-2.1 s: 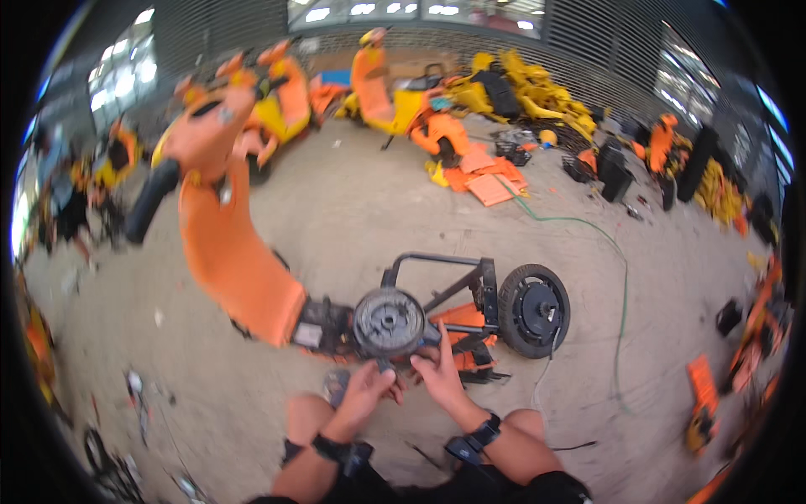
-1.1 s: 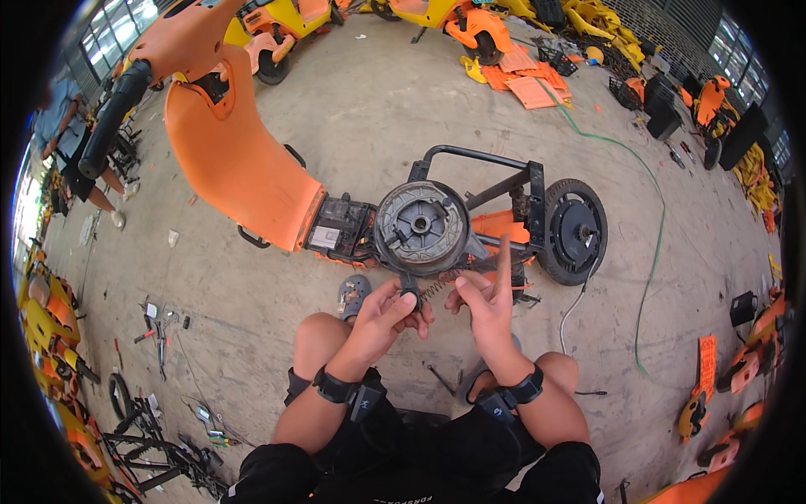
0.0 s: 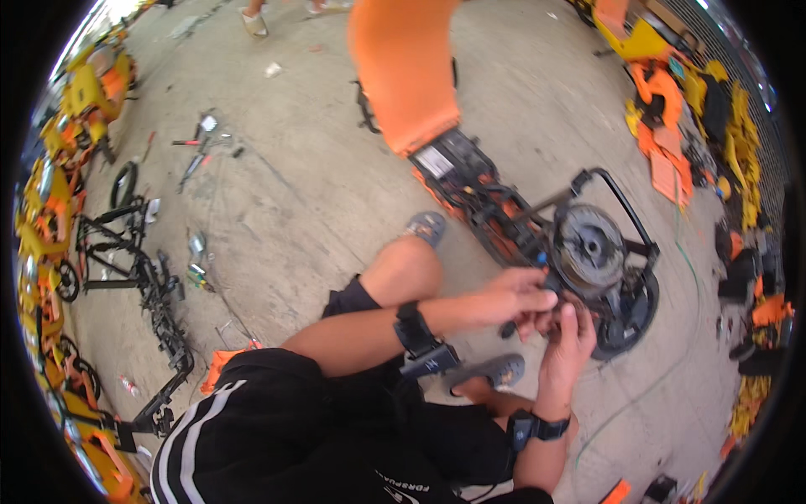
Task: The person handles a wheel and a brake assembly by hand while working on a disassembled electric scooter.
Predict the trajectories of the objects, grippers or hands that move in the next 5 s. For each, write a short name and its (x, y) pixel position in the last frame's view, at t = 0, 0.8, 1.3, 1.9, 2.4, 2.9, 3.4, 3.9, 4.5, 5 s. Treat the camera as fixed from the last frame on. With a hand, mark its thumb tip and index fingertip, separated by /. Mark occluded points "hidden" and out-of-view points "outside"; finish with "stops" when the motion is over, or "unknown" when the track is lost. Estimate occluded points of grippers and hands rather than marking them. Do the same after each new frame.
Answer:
round metal drum brake assembly: (588, 248) (557, 220) (555, 223) (566, 232) (461, 286) (437, 303) (440, 298) (434, 296) (438, 301) (444, 303)
left hand: (549, 291)/(550, 298) (509, 253)/(510, 254) (500, 245)/(503, 247) (512, 254)/(513, 258) (431, 288)/(428, 293) (418, 302)/(414, 307) (420, 303)/(418, 309) (417, 303)/(414, 308) (423, 311)/(423, 317) (429, 309)/(428, 316)
right hand: (564, 300)/(560, 288) (487, 379)/(498, 359) (422, 468)/(420, 469) (474, 453)/(459, 452) (476, 427)/(468, 428) (588, 362)/(596, 364) (612, 355)/(602, 360) (609, 352)/(601, 358) (623, 330)/(631, 331) (622, 338)/(624, 337)

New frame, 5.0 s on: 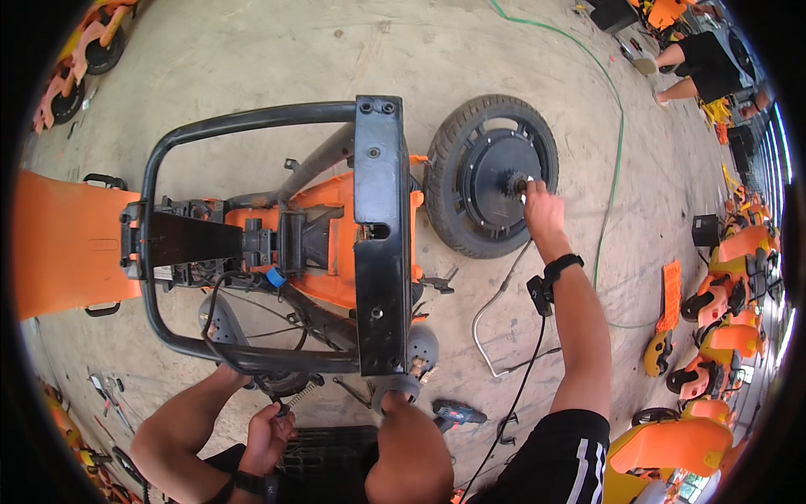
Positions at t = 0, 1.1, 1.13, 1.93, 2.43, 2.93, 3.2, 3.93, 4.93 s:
round metal drum brake assembly: (285, 382) (299, 353) (300, 351) (307, 344) (303, 365) stops
black hub motor wheel with cable: (492, 176) (506, 222) (506, 222) (506, 222) (506, 222) (506, 222) (506, 222) (514, 211) (502, 210)
left hand: (275, 406)/(281, 413) (297, 371)/(308, 378) (301, 371)/(311, 377) (304, 367)/(311, 368) outside outside (226, 414)/(248, 419) (163, 413)/(186, 407) (163, 415)/(183, 420)
right hand: (530, 196)/(532, 192) (543, 329)/(546, 313) (545, 346)/(546, 332) unknown

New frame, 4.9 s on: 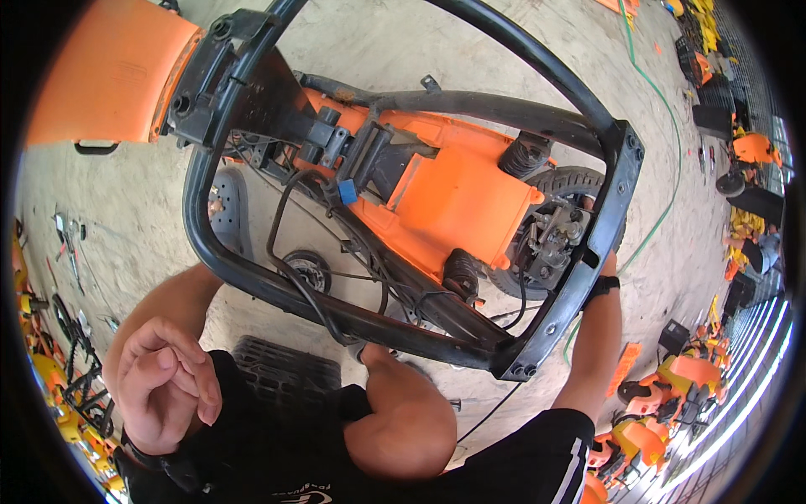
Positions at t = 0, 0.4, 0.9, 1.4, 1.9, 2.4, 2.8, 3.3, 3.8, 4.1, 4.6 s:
black hub motor wheel with cable: (560, 231) (571, 256) (555, 318) (541, 344) (537, 372) (535, 377) (522, 356) (524, 358) (522, 326) (470, 350) (393, 371)
left hand: (158, 345)/(184, 352) (148, 353)/(177, 360) (202, 364)/(229, 365) (419, 401)/(421, 386) (494, 373)/(534, 345) (493, 369)/(531, 351) (416, 373)/(414, 353) (169, 359)/(191, 368) (302, 350)/(315, 358) (364, 335)/(366, 336) (359, 356)/(365, 350)
right hand: (568, 218)/(578, 202) (570, 257)/(599, 234) (552, 330)/(575, 330) (527, 355)/(540, 361) (517, 374)/(545, 368) (516, 408)/(558, 404) (532, 389)/(556, 373) (542, 388)/(565, 368) (548, 368)/(564, 347) (484, 401)/(504, 371) (457, 423)/(472, 391)

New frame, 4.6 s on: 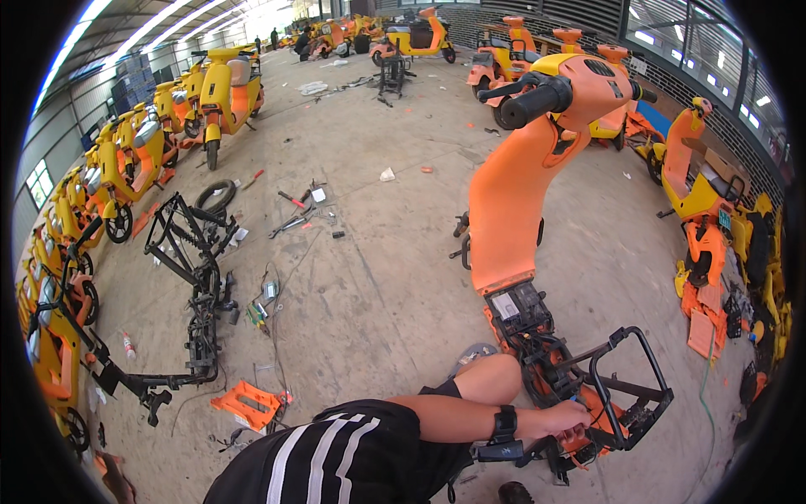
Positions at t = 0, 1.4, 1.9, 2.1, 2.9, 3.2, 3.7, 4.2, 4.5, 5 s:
round metal drum brake assembly: (482, 431) (482, 431) (482, 431) (482, 431) (480, 426) (486, 427) (508, 431) (515, 391) (531, 345) (544, 336)
black hub motor wheel with cable: (515, 494) (530, 503) (517, 494) outside outside outside outside outside stops
left hand: (591, 422)/(587, 426) (432, 440)/(425, 439) (452, 440)/(444, 442) (438, 447)/(432, 447) (438, 434)/(436, 442) (447, 432)/(442, 443) (486, 420)/(481, 429) (500, 405)/(497, 409) (522, 366)/(517, 374) (527, 353)/(524, 359)

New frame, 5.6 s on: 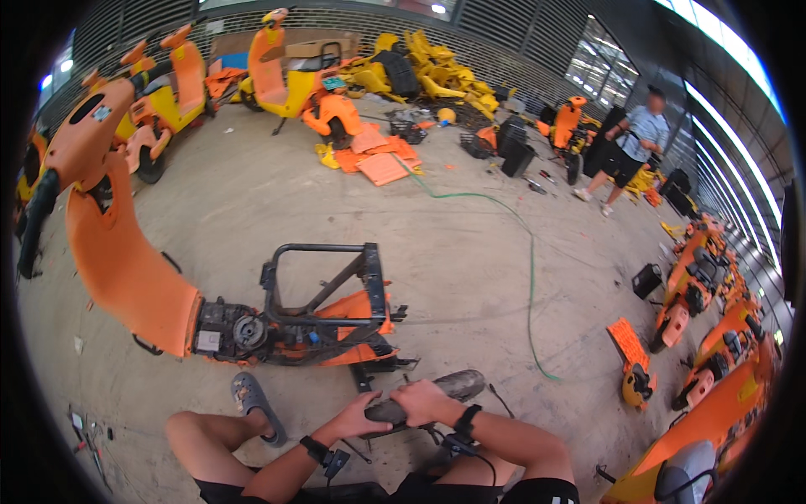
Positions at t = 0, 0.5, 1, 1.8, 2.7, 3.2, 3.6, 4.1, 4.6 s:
black hub motor wheel with cable: (422, 401) (426, 406) (429, 405) (399, 414) (429, 405) (410, 401) (402, 398) (391, 402) (394, 410)
left hand: (383, 420)/(376, 396) (394, 439)/(385, 408) (404, 435)/(393, 400) (422, 419)/(412, 389) (410, 419)/(401, 387) (394, 406)/(386, 373) (380, 395)/(371, 363) (378, 401)/(366, 369) (378, 426)/(365, 393)
right hand: (409, 417)/(397, 399) (419, 428)/(401, 399) (446, 413)/(429, 385) (443, 410)/(425, 382) (537, 427)/(538, 417) (489, 478)/(475, 469) (512, 496)/(489, 490) (552, 463)/(543, 453) (419, 425)/(399, 383)

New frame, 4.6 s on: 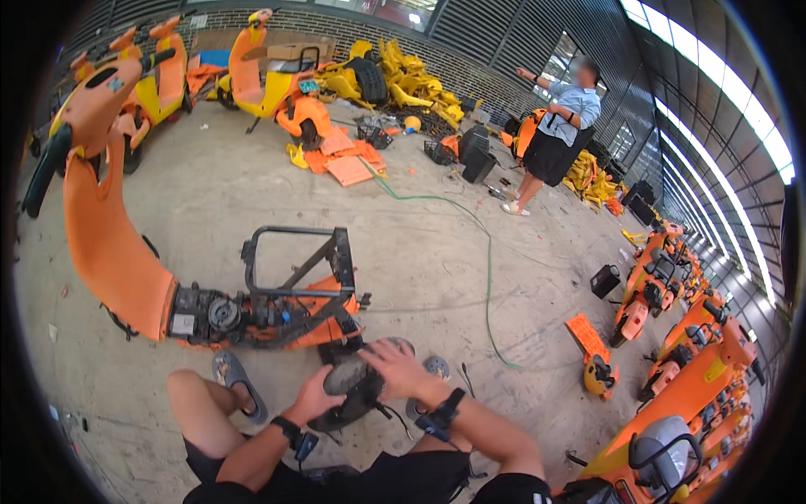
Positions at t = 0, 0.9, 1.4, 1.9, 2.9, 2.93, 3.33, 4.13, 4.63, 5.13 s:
left hand: (345, 399)/(331, 369) (243, 345)/(237, 353) (243, 388)/(217, 379) (239, 389)/(215, 377) (238, 391)/(211, 383) (238, 392)/(211, 384) (242, 401)/(214, 383) (271, 395)/(231, 376) (224, 382)/(200, 378) (249, 393)/(230, 391)
right hand: (384, 396)/(363, 353) (372, 399)/(359, 376) stops

